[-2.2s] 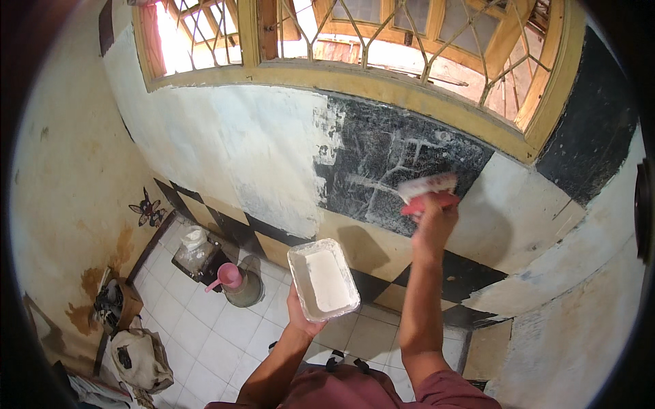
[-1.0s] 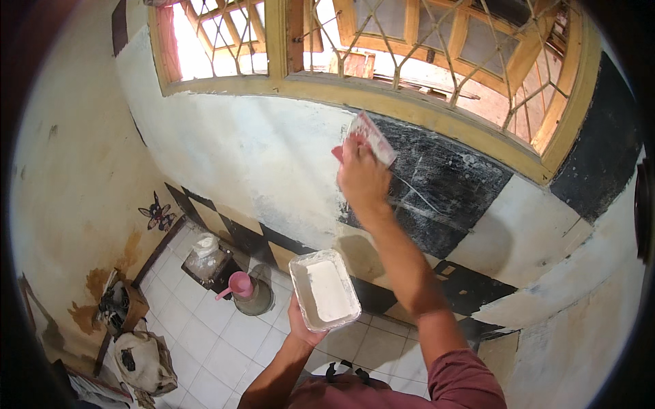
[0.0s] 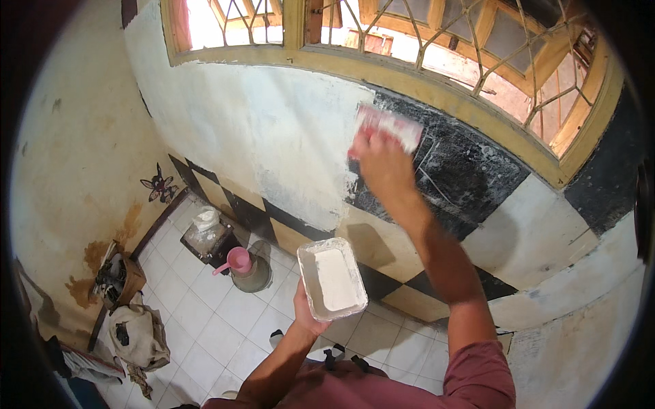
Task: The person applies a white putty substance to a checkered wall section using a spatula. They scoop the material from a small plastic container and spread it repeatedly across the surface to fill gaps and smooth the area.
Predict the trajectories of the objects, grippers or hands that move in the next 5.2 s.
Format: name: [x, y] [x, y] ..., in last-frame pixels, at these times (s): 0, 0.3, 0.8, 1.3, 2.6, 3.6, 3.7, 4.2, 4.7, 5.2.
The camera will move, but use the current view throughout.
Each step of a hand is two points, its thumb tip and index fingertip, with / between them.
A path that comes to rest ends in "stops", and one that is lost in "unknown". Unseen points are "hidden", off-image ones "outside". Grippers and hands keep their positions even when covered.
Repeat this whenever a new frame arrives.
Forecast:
red plastic putty spatula: [387, 130] [386, 197] [422, 169] [450, 157] [499, 177] [491, 178] [484, 188] [462, 211] [442, 252] [491, 182]
rectangular plastic container of white putty: [332, 278] [345, 275] [342, 275] [342, 278] [379, 285] [376, 287] stops
left hand: [306, 271]/[334, 259] [312, 268]/[340, 256] [315, 268]/[342, 257] [320, 268]/[349, 258] [370, 285]/[385, 269] [356, 279]/[384, 270] stops
right hand: [354, 157]/[364, 150] [362, 205]/[365, 201] [398, 183]/[402, 177] [429, 180]/[434, 173] [482, 199]/[485, 186] [470, 199]/[475, 192] [466, 204]/[471, 197] [454, 227]/[455, 219] [425, 264]/[432, 257] [474, 197]/[478, 184]

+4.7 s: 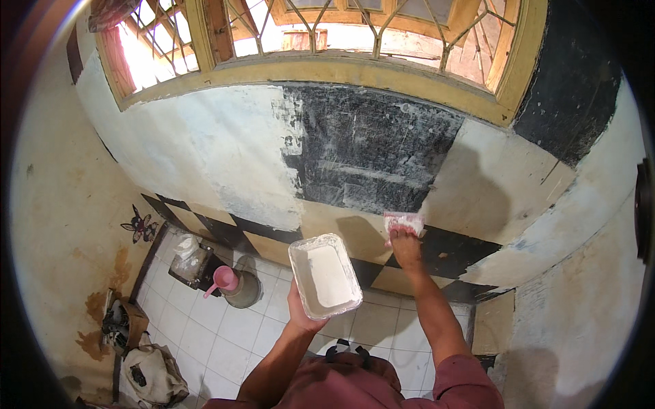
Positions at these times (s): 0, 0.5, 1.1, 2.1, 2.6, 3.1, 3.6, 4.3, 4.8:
red plastic putty spatula: [404, 225] [426, 141] [400, 108] [362, 179] [328, 102] [316, 184] [358, 182] [302, 130] [445, 150]
rectangular plastic container of white putty: [324, 276] [329, 278] [329, 278] [313, 283] [291, 278] [278, 272] [273, 263] [267, 259] [276, 271]
left hand: [301, 271]/[328, 256] [306, 272]/[333, 258] [306, 272]/[330, 258] [288, 277]/[314, 263] [264, 273]/[291, 258] [251, 267]/[278, 252] [251, 257]/[275, 244] [243, 251]/[270, 238] [253, 263]/[277, 248]
right hand: [390, 242]/[396, 233] [412, 161]/[412, 147] [389, 134]/[390, 124] [351, 195]/[354, 186] [317, 129]/[316, 121] [304, 201]/[308, 198] [347, 195]/[349, 186] [281, 141]/[282, 133] [434, 149]/[433, 151]

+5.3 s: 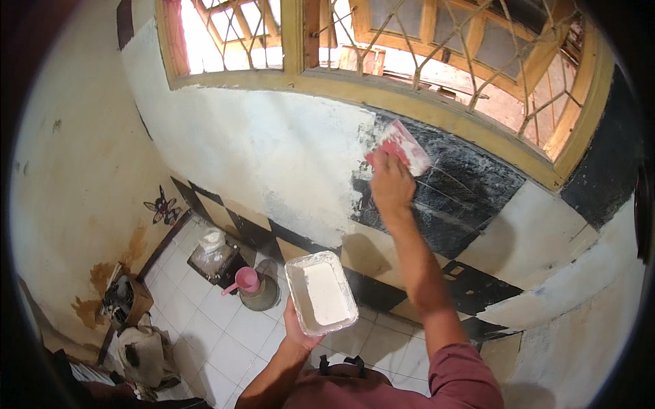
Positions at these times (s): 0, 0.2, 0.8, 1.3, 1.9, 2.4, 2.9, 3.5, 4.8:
red plastic putty spatula: [401, 148] [400, 214] [421, 223] [493, 181] [488, 204] [450, 255] [383, 216] [373, 291] [396, 283]
rectangular plastic container of white putty: [321, 292] [331, 296] [344, 311] [352, 316] [358, 315] [365, 312] [339, 316] [346, 311] [369, 291]
left hand: [296, 286]/[323, 273] [306, 289]/[333, 278] [325, 304]/[348, 292] [332, 310]/[355, 297] [339, 308]/[361, 296] [345, 304]/[369, 293] [316, 312]/[340, 299] [325, 305]/[349, 292] [345, 283]/[370, 273]
right hand: [376, 162]/[380, 158] [386, 228]/[389, 221] [407, 236]/[412, 228] [474, 201]/[476, 186] [473, 227]/[476, 213] [440, 273]/[444, 267] [361, 220]/[369, 213] [381, 287]/[376, 280] [407, 272]/[402, 270]

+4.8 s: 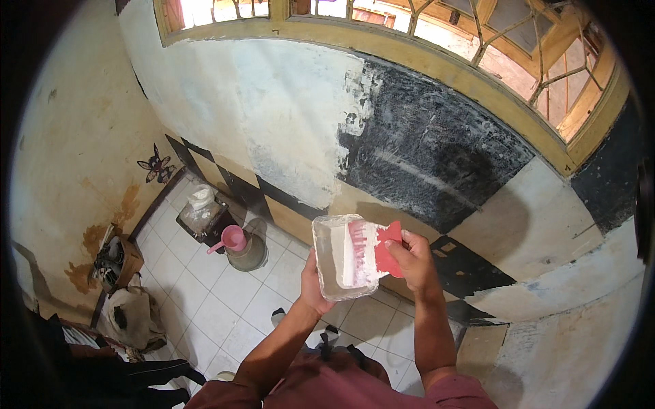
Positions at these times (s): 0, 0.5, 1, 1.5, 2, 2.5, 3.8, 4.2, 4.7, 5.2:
red plastic putty spatula: [374, 252] [378, 246] [380, 222] [383, 217] [411, 98] [449, 139] [393, 138] [440, 103] [402, 81] [360, 171]
rectangular plastic container of white putty: [344, 258] [349, 245] [354, 225] [354, 227] [349, 218] [345, 220] [334, 222] [337, 225] [339, 225] [328, 245]
left hand: [318, 246]/[347, 238] [324, 234]/[353, 228] [331, 210]/[361, 204] [331, 217]/[356, 211] [326, 209]/[352, 201] [322, 212]/[349, 206] [312, 215]/[336, 205] [313, 219]/[337, 211] [318, 218]/[343, 210] [307, 238]/[327, 231]
right hand: [387, 241]/[381, 238] [393, 238]/[388, 232] [394, 227]/[391, 220] [400, 218]/[396, 212] [408, 124]/[409, 104] [437, 164]/[432, 144] [371, 154]/[374, 147] [439, 126]/[431, 101] [400, 100]/[392, 86] [353, 187]/[349, 178]

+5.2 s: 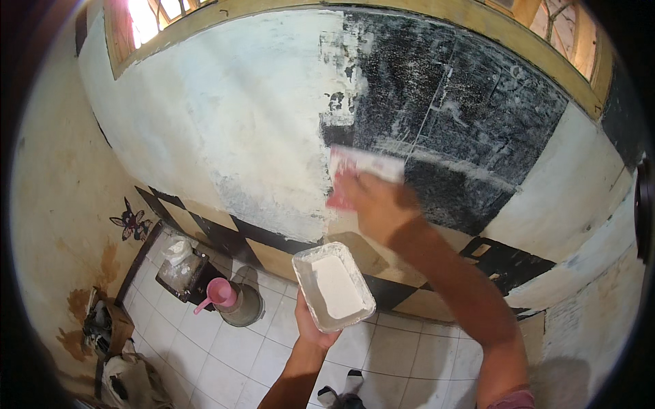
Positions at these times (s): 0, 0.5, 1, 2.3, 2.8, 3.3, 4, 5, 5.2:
red plastic putty spatula: [361, 173] [360, 189] [413, 180] [335, 146] [328, 150] [325, 170] [373, 180] [375, 174] [455, 132]
rectangular plastic container of white putty: [334, 286] [331, 295] [337, 294] [329, 292] [314, 291] [309, 294] [317, 292] [323, 287] [323, 287]
left hand: [304, 283]/[329, 268] [302, 290]/[326, 275] [307, 290]/[333, 275] [304, 290]/[326, 275] [292, 289]/[316, 274] [281, 290]/[303, 274] [286, 289]/[309, 273] [295, 282]/[318, 266] unknown
right hand: [355, 198]/[348, 186] [353, 212]/[343, 200] [401, 204]/[402, 193] [320, 176]/[328, 162] [305, 160]/[311, 143] [307, 193]/[307, 184] [367, 198]/[359, 189] [375, 192]/[380, 191] [440, 170]/[443, 174]

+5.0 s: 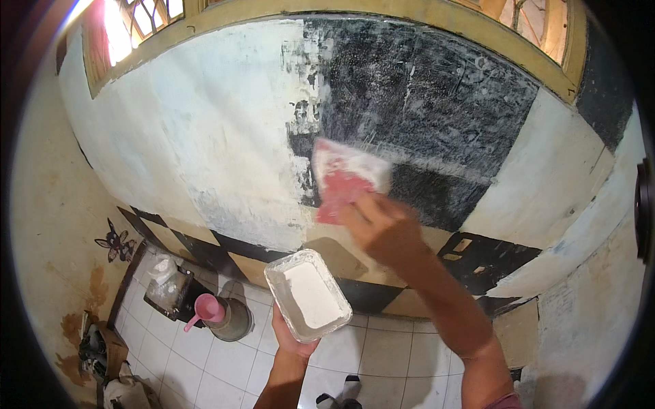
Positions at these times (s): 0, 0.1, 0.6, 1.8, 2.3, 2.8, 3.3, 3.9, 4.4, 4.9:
red plastic putty spatula: [348, 179] [427, 131] [361, 121] [349, 158] [381, 103] [398, 72] [559, 136] [446, 223] [430, 170] [435, 66]
rectangular plastic container of white putty: [308, 294] [308, 294] [310, 294] [310, 294] [312, 293] [305, 287] [313, 286] [329, 298] [346, 301] [347, 313]
right hand: [349, 197]/[354, 196] [414, 170]/[418, 174] [350, 160]/[346, 150] [379, 194]/[359, 184] [407, 148]/[388, 138] [419, 115]/[401, 99] [562, 158]/[554, 138] [447, 238]/[442, 221] [420, 198]/[419, 179] [425, 106]/[410, 84]

